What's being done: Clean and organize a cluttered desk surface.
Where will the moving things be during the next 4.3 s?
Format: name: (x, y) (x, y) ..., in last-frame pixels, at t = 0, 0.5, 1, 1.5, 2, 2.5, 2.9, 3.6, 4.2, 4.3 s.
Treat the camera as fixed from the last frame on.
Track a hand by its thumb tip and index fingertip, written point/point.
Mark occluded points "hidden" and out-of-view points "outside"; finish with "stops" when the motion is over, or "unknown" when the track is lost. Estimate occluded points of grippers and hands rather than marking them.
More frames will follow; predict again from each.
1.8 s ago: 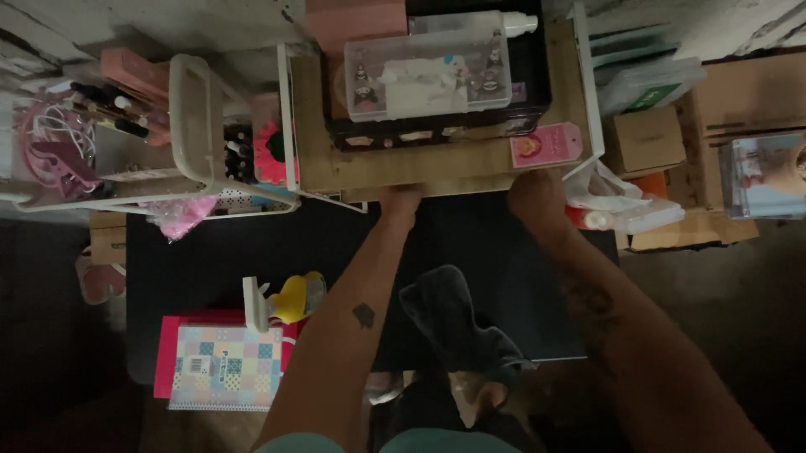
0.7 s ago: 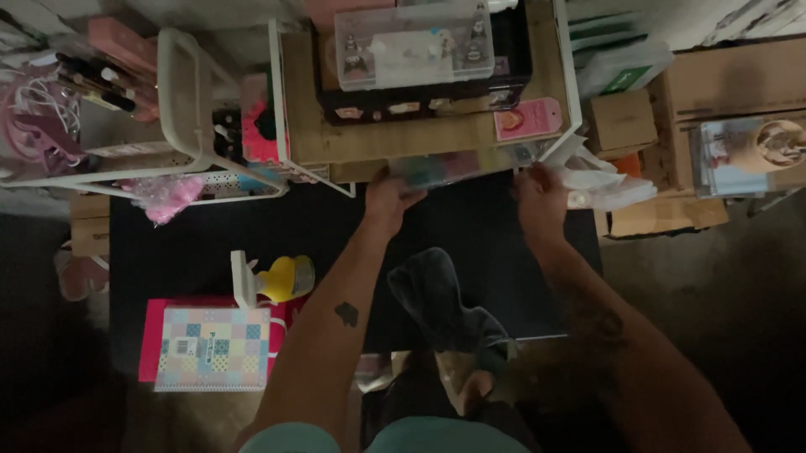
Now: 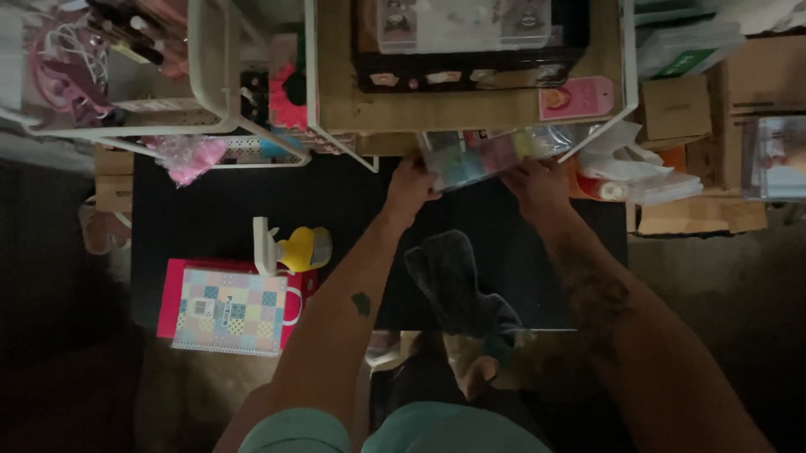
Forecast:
clear bead organizer in plastic wrap: (485, 156) (485, 157) (480, 166) (470, 179) (469, 230) (501, 267) (511, 291) (468, 315) (452, 329) (451, 325)
small bottle with white cap: hidden hidden (388, 146) (357, 206) (347, 242) (366, 269) (368, 272) (377, 278) stops
left hand: (436, 170)/(427, 152) (411, 130)/(402, 121) (398, 147)/(390, 149) (373, 207)/(358, 191) (362, 242)/(346, 229) (377, 268)/(363, 257) (381, 273)/(361, 259) (442, 336)/(443, 309) (417, 349)/(421, 314) (420, 346)/(428, 317)
right hand: (527, 157)/(523, 148) (520, 159)/(512, 155) (511, 183)/(511, 177) (511, 196)/(511, 186) (504, 224)/(495, 214) (537, 271)/(532, 259) (549, 296)/(546, 282) (513, 287)/(501, 284) (487, 307)/(483, 304) (511, 303)/(510, 299)

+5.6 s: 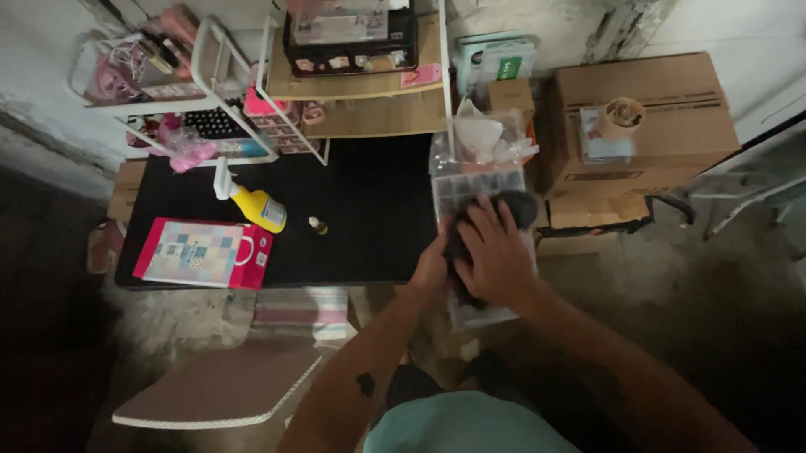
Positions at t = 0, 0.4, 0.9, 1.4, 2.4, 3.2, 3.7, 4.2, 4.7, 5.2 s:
clear bead organizer in plastic wrap: (482, 233) (445, 220) (446, 248) (426, 206) (479, 180) (504, 189) (499, 195) (488, 220) (494, 235) (461, 235)
dark gray cloth: (491, 233) (446, 237) (435, 211) (456, 243) (488, 241) (533, 189) (551, 173) (516, 179) (533, 175) (503, 166)
left hand: (440, 224)/(467, 222) (405, 213)/(442, 219) (404, 229)/(430, 233) (379, 197)/(421, 206) (462, 180)/(430, 139) (512, 233)/(491, 163) (517, 250)/(502, 174) (509, 256)/(506, 203) (511, 272)/(499, 203) (477, 255)/(485, 213)
right hand: (459, 264)/(461, 227) (430, 294)/(428, 263) (417, 232)/(426, 201) (457, 256)/(473, 234) (488, 240)/(493, 226) (550, 169)/(503, 168) (559, 176)/(526, 161) (515, 195)/(517, 161) (522, 182)/(525, 153) (502, 212)/(506, 171)

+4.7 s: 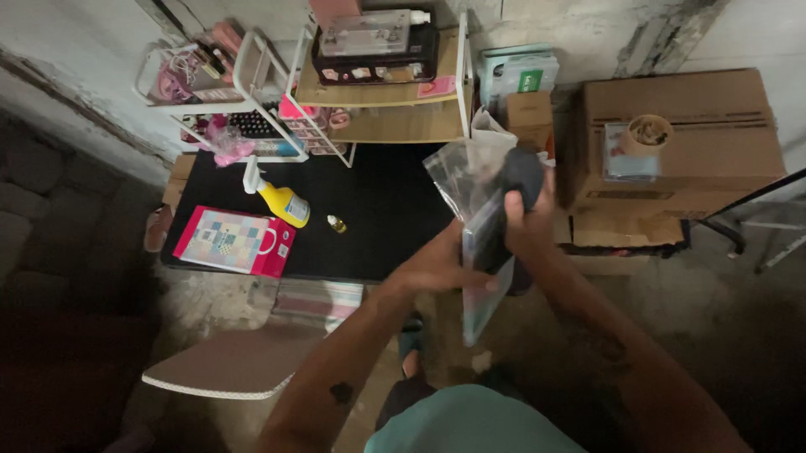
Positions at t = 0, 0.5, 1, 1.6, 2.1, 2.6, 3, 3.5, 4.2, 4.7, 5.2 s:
clear bead organizer in plastic wrap: (481, 245) (454, 244) (441, 214) (440, 229) (365, 260) (332, 292) (344, 286) (466, 274) (488, 254) (481, 259) (481, 259)
dark gray cloth: (519, 189) (486, 180) (479, 194) (491, 214) (469, 271) (397, 252) (487, 262) (596, 323) (537, 262) (445, 167) (452, 177)
left hand: (493, 283)/(489, 214) (467, 264)/(478, 223) (426, 243)/(443, 191) (412, 255)/(426, 217) (356, 285)/(343, 262) (324, 310)/(310, 285) (334, 304)/(324, 281) (462, 300)/(469, 275) (489, 289)/(503, 259) (385, 144)/(383, 139) (380, 147)/(375, 154)
right hand: (510, 195)/(517, 167) (484, 223)/(492, 183) (465, 229)/(467, 180) (501, 232)/(496, 193) (461, 280)/(486, 256) (367, 287)/(374, 277) (472, 268)/(484, 257) (614, 326)/(616, 333) (556, 259)/(553, 241) (456, 156)/(461, 140) (473, 165)/(473, 151)

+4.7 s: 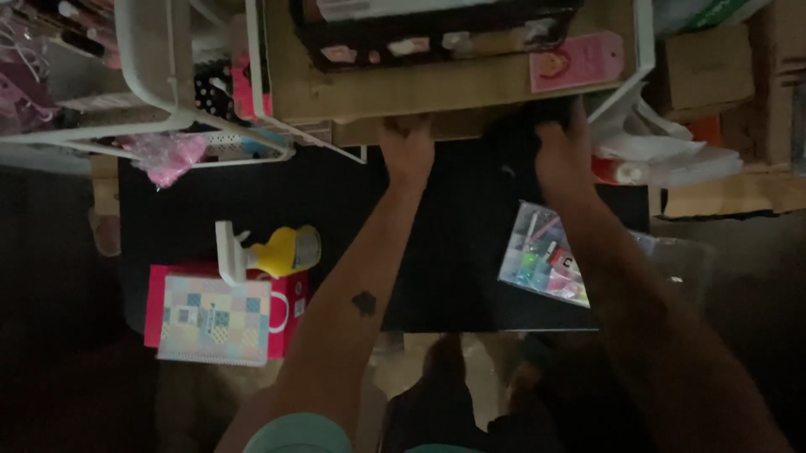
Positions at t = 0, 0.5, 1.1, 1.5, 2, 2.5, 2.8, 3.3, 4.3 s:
dark gray cloth: (523, 141) (511, 136) (548, 196) (575, 271) (488, 297) hidden hidden hidden hidden
clear rectangular lidded case: hidden hidden (474, 163) (493, 257) (437, 318) (423, 341) (427, 344) (406, 350) (358, 380)
small round patterned tin: hidden hidden (469, 153) (485, 257) (427, 325) hidden hidden hidden (302, 297)
left hand: (423, 109)/(414, 96) (410, 109)/(394, 112) (423, 198)/(397, 179) (446, 311)/(418, 259) (407, 384)/(383, 340) (400, 391)/(367, 361) (404, 396)/(369, 359) (388, 396)/(358, 359) (338, 428)/(316, 399)
right hand: (546, 125)/(551, 92) (548, 116)/(548, 93) (563, 196)/(568, 147) (592, 276)/(594, 226) (497, 288)/(503, 251) (415, 420)/(396, 386) (413, 394)/(394, 370) (397, 371)/(364, 357) (315, 303)/(308, 297)

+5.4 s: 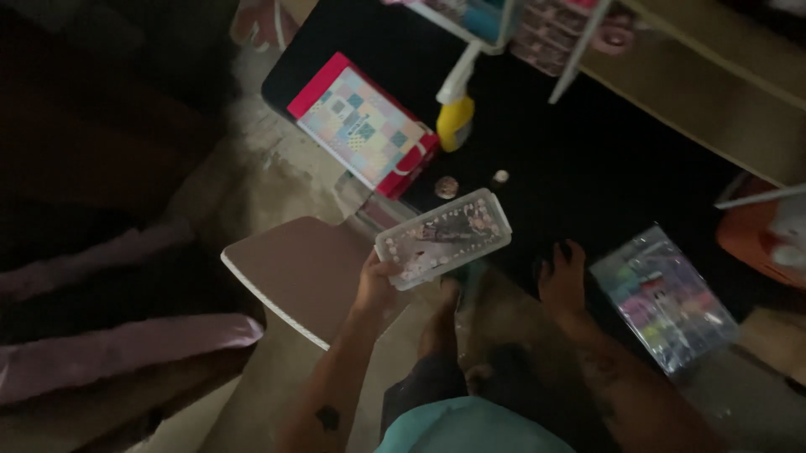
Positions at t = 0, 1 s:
dark gray cloth: (544, 262) (710, 386)
clear rectangular lidded case: (443, 239) (590, 338)
left hand: (396, 269)/(396, 235) (569, 362)/(566, 303)
right hand: (542, 260)/(559, 241) (620, 376)/(648, 337)

